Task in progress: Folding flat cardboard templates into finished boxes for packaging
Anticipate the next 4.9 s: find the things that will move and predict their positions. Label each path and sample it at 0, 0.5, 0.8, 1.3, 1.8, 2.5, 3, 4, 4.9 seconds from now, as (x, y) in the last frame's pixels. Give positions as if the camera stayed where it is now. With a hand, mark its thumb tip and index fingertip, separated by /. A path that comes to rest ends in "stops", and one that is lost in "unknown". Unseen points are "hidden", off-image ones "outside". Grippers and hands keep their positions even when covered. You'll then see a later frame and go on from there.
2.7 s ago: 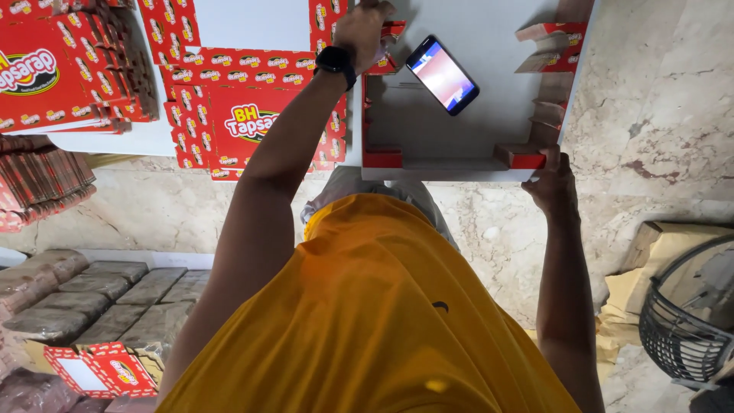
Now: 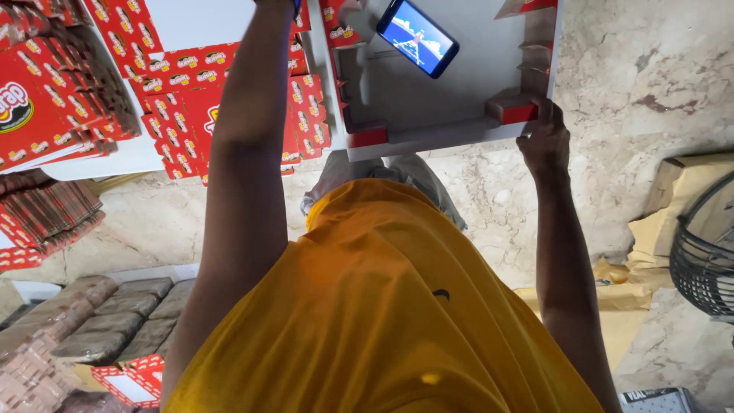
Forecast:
stack of red die-cut box templates: (206, 75) (206, 75) (206, 75) (206, 75) (206, 75) (239, 128) (226, 103) (190, 97) (50, 111)
stack of hollow cardboard offcut frames: (436, 34) (436, 28) (437, 29) (441, 27) (450, 33) (447, 17) outside stops
right hand: (523, 139)/(534, 98) (524, 140)/(534, 97) (526, 140)/(534, 98) (521, 127)/(524, 88) (518, 122)/(529, 92) (510, 136)/(521, 95) (496, 124)/(516, 76) (449, 129)/(455, 104) (315, 133)/(308, 117)

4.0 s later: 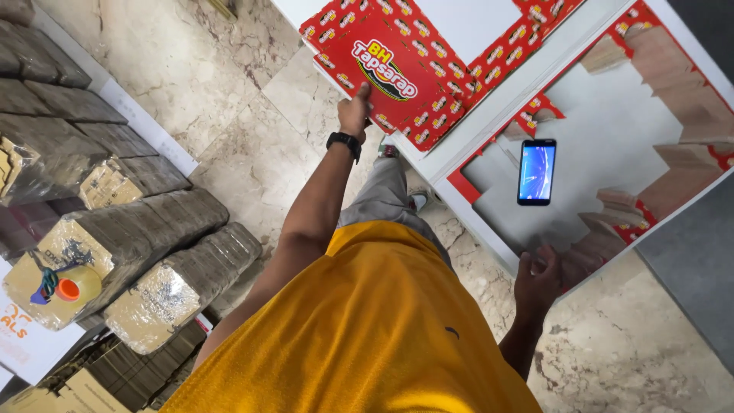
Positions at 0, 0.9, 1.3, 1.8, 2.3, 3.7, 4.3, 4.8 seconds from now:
stack of red die-cut box templates: (419, 40) outside outside outside stops
stack of red printed sheets with white borders: hidden outside outside (457, 31) (450, 30) (454, 16) (440, 28) (424, 52)
right hand: (526, 255)/(545, 246) (473, 161)/(484, 147) (410, 121)/(419, 115) (425, 137)/(451, 150) (428, 139)/(445, 147) (420, 140)/(442, 150) (428, 130)/(436, 133) (420, 116)/(424, 134)

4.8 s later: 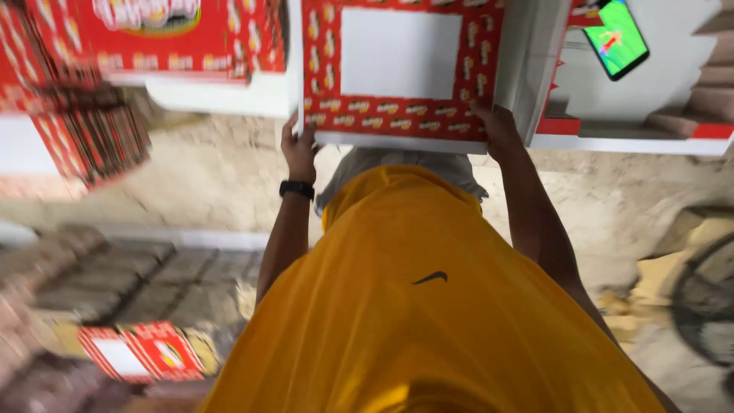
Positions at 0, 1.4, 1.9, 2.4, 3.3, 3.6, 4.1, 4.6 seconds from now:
stack of red printed sheets with white borders: (401, 29) (449, 88) (417, 108) (417, 110) (394, 74) (394, 68) (388, 87) (380, 85)
left hand: (314, 125)/(299, 112) (370, 139)/(374, 145) (371, 140)/(371, 141) (378, 144)/(376, 158) (433, 165)/(475, 113) (436, 158)/(465, 103) (446, 156)/(461, 107) (450, 153)/(460, 104)
right hand: (458, 103)/(467, 106) (400, 127)/(404, 91) unknown

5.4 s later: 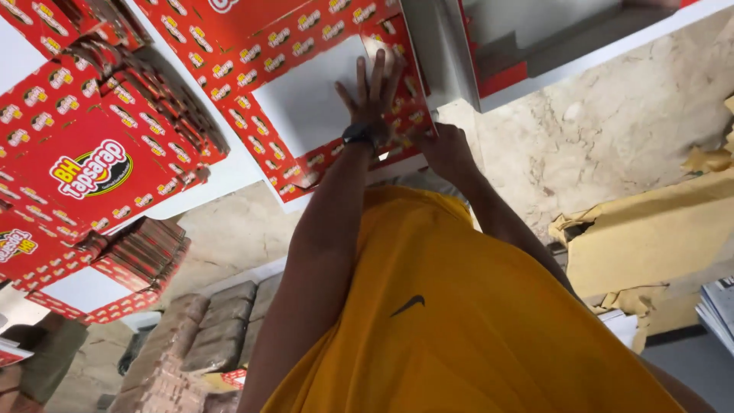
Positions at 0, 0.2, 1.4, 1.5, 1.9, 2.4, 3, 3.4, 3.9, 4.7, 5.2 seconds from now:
stack of red printed sheets with white borders: (287, 46) (290, 51) (318, 90) (311, 79) (307, 64) (295, 51) (291, 45) (299, 37) (299, 33) (315, 44) (309, 51)
left hand: (378, 103)/(397, 58) (377, 122)/(380, 76) (269, 162)/(274, 161) (273, 159)/(275, 161) (277, 154)/(282, 161) (279, 156)/(280, 165) (269, 146)/(267, 149) (276, 142)/(266, 137) (278, 138)/(271, 136) (271, 133)/(271, 144) (275, 139)/(268, 140)
right hand: (410, 132)/(426, 148) (411, 131)/(420, 146) (277, 178)/(295, 179) (274, 178)/(293, 175) (278, 173)/(292, 171) (270, 172)/(294, 170) (266, 167)/(288, 168) (269, 158)/(289, 161) (268, 156)/(289, 165) (281, 139)/(302, 148) (265, 151)/(289, 136)

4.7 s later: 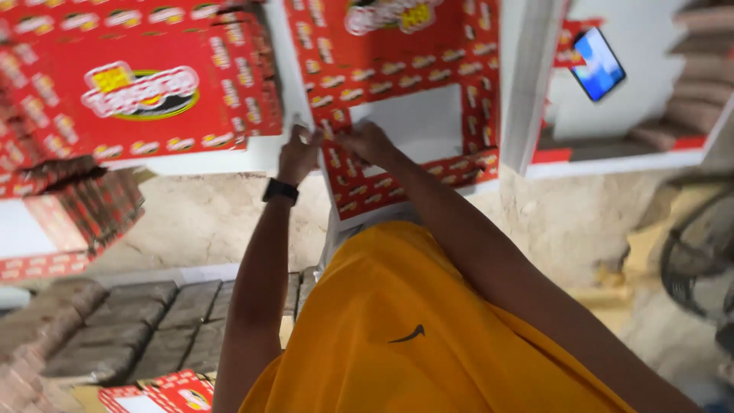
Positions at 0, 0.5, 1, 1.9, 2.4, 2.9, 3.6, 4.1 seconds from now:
stack of red printed sheets with white borders: (399, 69) (390, 72) (403, 104) (417, 111) (421, 112) (421, 108) (406, 102) (404, 89)
left hand: (320, 129)/(309, 140) (322, 136)/(309, 135) (320, 137)/(306, 144) (378, 194)/(366, 210) (353, 196)/(336, 202) (368, 186)/(358, 194) (355, 197)/(351, 187) (360, 192)/(339, 185)
right hand: (334, 137)/(347, 153) (321, 143)/(343, 138) (321, 137)/(340, 138) (361, 190)/(378, 169) (366, 191)/(385, 187) (368, 186)/(377, 171) (364, 198)/(378, 179) (369, 185)/(378, 190)

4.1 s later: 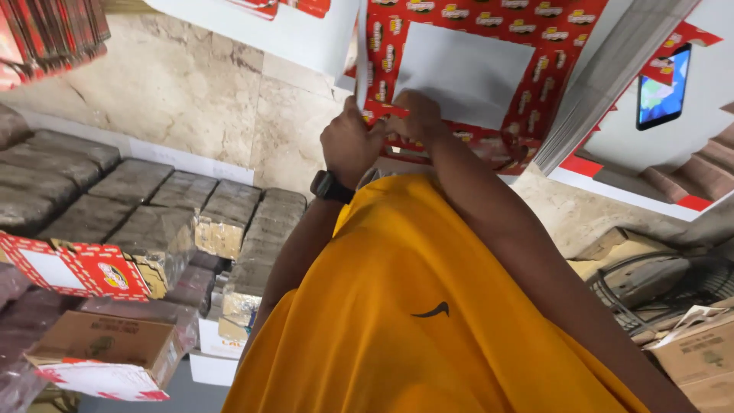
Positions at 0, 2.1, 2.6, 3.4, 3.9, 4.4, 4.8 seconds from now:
stack of red printed sheets with white borders: (476, 29) outside (471, 50) (456, 19) (461, 12) (447, 53) (442, 82)
left hand: (380, 125)/(360, 107) (428, 147)/(404, 108) (346, 101)/(355, 89) (334, 138)/(321, 92) (336, 126)/(321, 102) (355, 136)/(333, 117) (406, 125)/(395, 125)

